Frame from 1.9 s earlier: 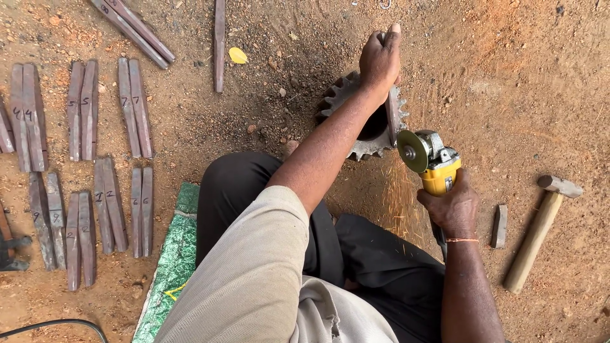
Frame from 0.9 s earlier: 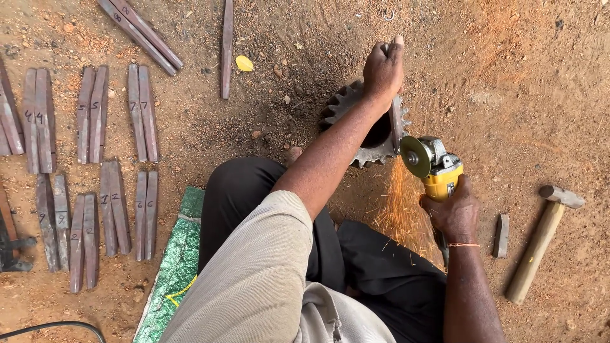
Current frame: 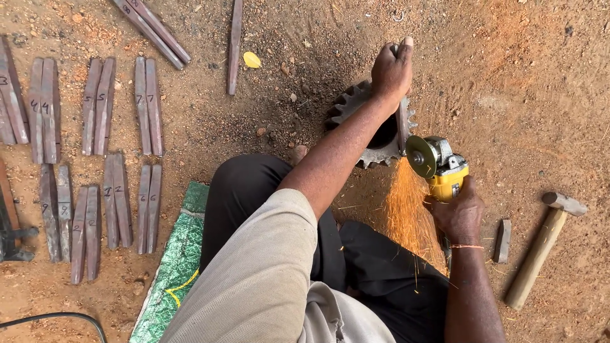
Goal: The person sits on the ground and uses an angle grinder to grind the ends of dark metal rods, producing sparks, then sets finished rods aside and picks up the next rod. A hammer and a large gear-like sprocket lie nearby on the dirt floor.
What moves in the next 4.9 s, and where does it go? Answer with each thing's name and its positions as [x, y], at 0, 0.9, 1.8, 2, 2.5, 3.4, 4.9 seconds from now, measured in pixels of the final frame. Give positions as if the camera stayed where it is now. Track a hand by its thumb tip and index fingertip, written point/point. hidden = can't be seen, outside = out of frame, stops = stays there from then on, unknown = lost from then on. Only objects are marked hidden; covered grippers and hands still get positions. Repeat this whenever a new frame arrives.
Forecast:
yellow angle grinder: [446, 182] [445, 181] [447, 179] [447, 180] [469, 180] [533, 206] hidden
dark tapered metal rod: [400, 104] [402, 104] [407, 101] [407, 103] [410, 93] [453, 42] [453, 42]
dark tapered metal rod: [234, 43] [234, 43] [234, 43] [234, 43] [234, 43] [234, 43] [319, 18]
left hand: [409, 41]/[405, 60] [411, 44]/[407, 61] [417, 41]/[411, 61] [415, 42]/[410, 61] [420, 33]/[414, 56] outside [307, 58]/[297, 52]
right hand: [426, 199]/[454, 182] [424, 200]/[454, 182] [446, 188]/[456, 182] [446, 191]/[457, 183] [441, 191]/[475, 167] [499, 212]/[538, 200] unknown

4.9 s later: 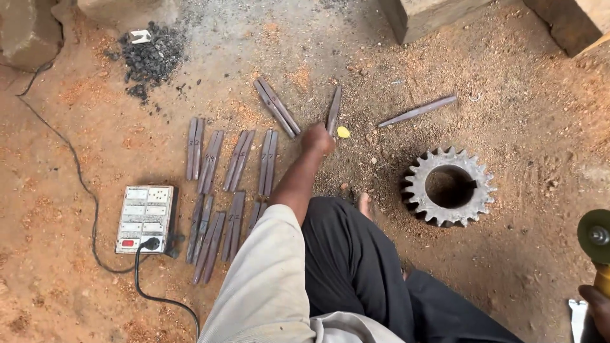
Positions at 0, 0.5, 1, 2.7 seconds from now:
yellow angle grinder: hidden [606, 271] [558, 289] hidden
dark tapered metal rod: [333, 114] [403, 128] [412, 196] [450, 193]
left hand: [330, 141]/[324, 136] [385, 158]/[398, 152] [386, 196]/[393, 195] [421, 191]/[427, 184]

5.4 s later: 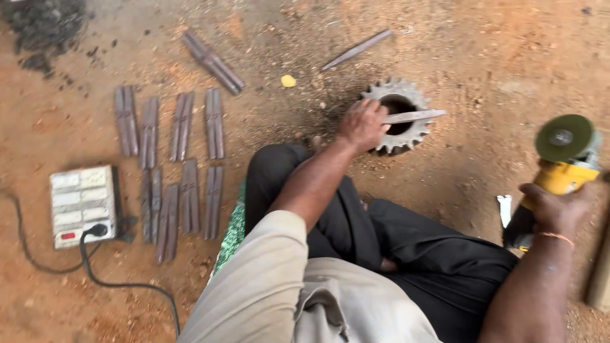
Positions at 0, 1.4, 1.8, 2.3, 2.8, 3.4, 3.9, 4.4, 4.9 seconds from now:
yellow angle grinder: [558, 179] [551, 178] [553, 179] [549, 175] [586, 171] [579, 164] outside outside outside
dark tapered metal rod: [402, 117] [446, 112] [452, 97] [436, 123] [421, 123] [429, 127] [421, 156] stops
left hand: [387, 124]/[383, 113] [424, 120]/[430, 115] [414, 82]/[410, 81] [394, 115]/[394, 115] [385, 110]/[388, 113] [385, 111]/[385, 121] [494, 177]/[480, 161] [589, 248]/[606, 219] [495, 240]/[501, 219]
right hand: [522, 186]/[560, 169] [519, 190]/[558, 180] [521, 191]/[559, 181] [518, 191]/[561, 182] [547, 180]/[595, 169] [543, 179]/[592, 168] [598, 183]/outside [593, 175]/outside [591, 188]/outside

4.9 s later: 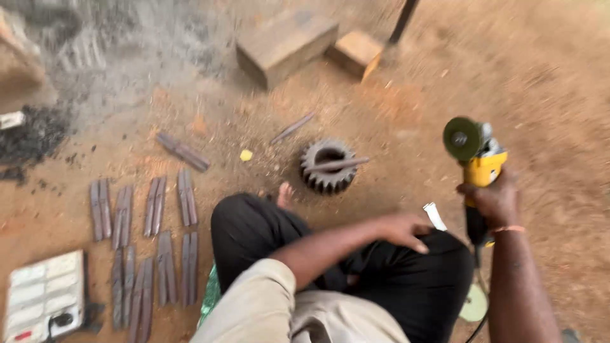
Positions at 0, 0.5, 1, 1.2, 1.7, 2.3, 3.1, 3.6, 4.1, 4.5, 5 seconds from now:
yellow angle grinder: [482, 171] [410, 186] [393, 173] [389, 173] [388, 169] [381, 160] [389, 167] stops
dark tapered metal rod: [336, 165] [324, 159] [312, 135] [309, 131] [305, 125] [315, 129] [313, 137] [311, 131] [311, 131] [311, 147] [309, 148]
left hand: [421, 248]/[419, 231] [338, 186]/[331, 171] [337, 183]/[331, 177] [337, 180]/[331, 168] [337, 174]/[331, 162] [335, 171]/[330, 162] [340, 174]/[335, 170] stops
right hand: [459, 188]/[478, 168] [402, 207]/[418, 183] [387, 195]/[405, 173] [383, 194]/[400, 171] [382, 190]/[401, 168] [378, 182]/[390, 158] [382, 188]/[395, 163] [385, 193]/[401, 173] [385, 193]/[401, 171] [387, 190]/[401, 168] [390, 192]/[403, 173]

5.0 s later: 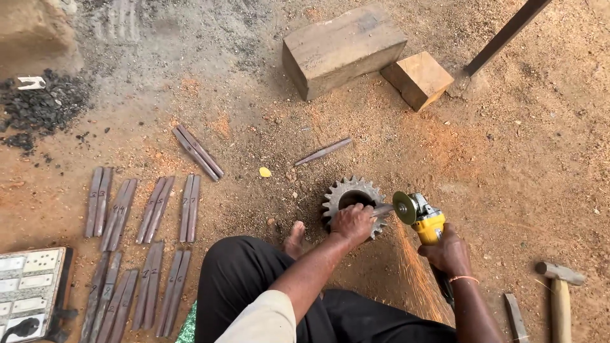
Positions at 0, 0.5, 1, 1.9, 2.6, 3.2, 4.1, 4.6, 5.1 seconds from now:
yellow angle grinder: [429, 228] [429, 227] [436, 231] [477, 240] [474, 243] [433, 245] [419, 260] stops
dark tapered metal rod: [372, 212] [371, 212] [374, 212] [379, 208] [365, 213] [357, 194] stops
left hand: [372, 219]/[368, 214] [375, 219]/[369, 213] [373, 220]/[371, 217] [370, 218]/[371, 208] [364, 201]/[366, 197] [351, 157]/[352, 165] stops
right hand: [423, 252]/[441, 234] [422, 251]/[440, 232] [428, 254]/[447, 233] [457, 251]/[470, 232] [452, 254]/[475, 233] [417, 261]/[437, 243] [407, 278]/[429, 259] [407, 281]/[429, 262] [409, 283]/[429, 262]

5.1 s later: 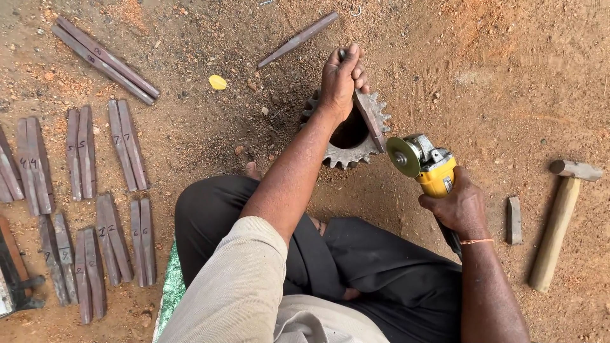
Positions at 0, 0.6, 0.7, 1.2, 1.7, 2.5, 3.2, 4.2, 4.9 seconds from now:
yellow angle grinder: [436, 178] [437, 177] [438, 175] [441, 172] stops
dark tapered metal rod: [363, 103] [365, 107] [365, 106] [370, 105] [371, 105] [372, 108] [372, 107] [373, 106] [374, 113]
left hand: [354, 45]/[361, 55] [356, 50]/[361, 60] [357, 51]/[362, 60] [363, 50]/[369, 59] [366, 50]/[372, 57] [369, 53]/[373, 61] [368, 51]/[372, 59] [369, 51]/[373, 60] [369, 58]/[372, 65]
right hand: [422, 201]/[451, 175] [424, 200]/[453, 170] [425, 200]/[453, 172] [428, 199]/[455, 170] [431, 198]/[459, 171] [432, 196]/[457, 164] stops

